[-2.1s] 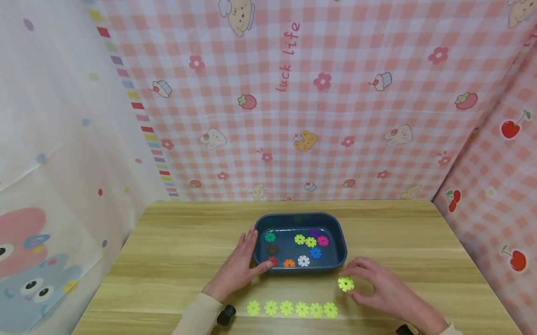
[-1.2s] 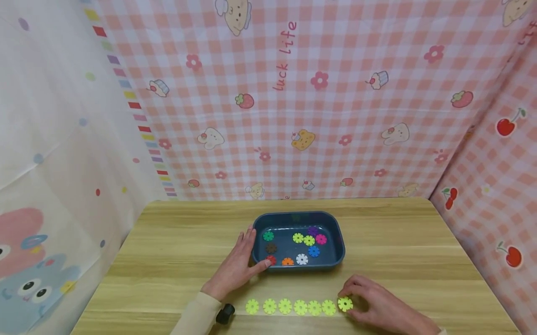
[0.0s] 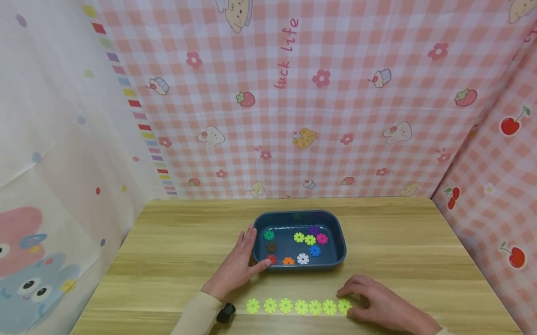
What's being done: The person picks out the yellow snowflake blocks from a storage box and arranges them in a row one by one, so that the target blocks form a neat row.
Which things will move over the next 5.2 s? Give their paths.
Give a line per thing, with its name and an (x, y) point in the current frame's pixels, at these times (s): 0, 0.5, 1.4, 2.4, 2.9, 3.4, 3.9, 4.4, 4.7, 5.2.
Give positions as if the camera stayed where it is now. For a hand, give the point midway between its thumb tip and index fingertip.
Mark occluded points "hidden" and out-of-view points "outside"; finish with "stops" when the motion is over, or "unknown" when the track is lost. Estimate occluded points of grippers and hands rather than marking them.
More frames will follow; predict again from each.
right hand: (335, 297) (337, 255) (297, 232) (296, 235) (295, 239) (296, 241) (294, 243) (295, 238) (296, 234) (300, 233)

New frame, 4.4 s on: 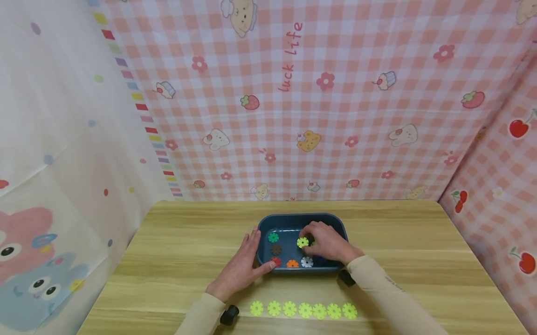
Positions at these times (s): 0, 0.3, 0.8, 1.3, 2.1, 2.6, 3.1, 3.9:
yellow snowflake block: (302, 242) (303, 237) (309, 235) (318, 241) (338, 252) (346, 263) (353, 275) (363, 299)
right hand: (299, 240) (300, 236) (304, 235) (314, 239) (332, 250) (339, 260) (345, 272) (352, 295)

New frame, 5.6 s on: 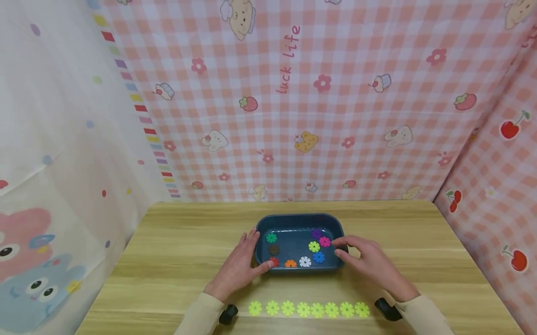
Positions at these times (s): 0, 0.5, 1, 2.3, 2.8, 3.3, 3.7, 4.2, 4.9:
yellow snowflake block: (314, 247) (314, 247) (314, 245) (305, 247) (305, 246) (305, 246) (305, 247) (303, 244) (307, 237)
right hand: (329, 245) (311, 241) (303, 242) (301, 242) (301, 244) (301, 244) (301, 244) (300, 242) (305, 236)

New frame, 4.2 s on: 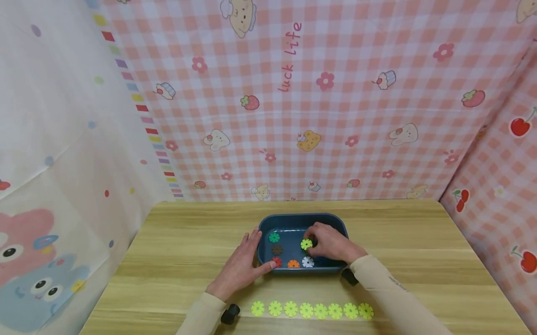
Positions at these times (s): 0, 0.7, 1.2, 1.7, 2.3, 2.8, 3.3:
yellow snowflake block: (306, 244) (310, 237) (319, 240) (330, 246) (345, 253) (356, 261) (368, 273)
right hand: (303, 242) (307, 236) (316, 239) (326, 244) (339, 251) (350, 259) (361, 270)

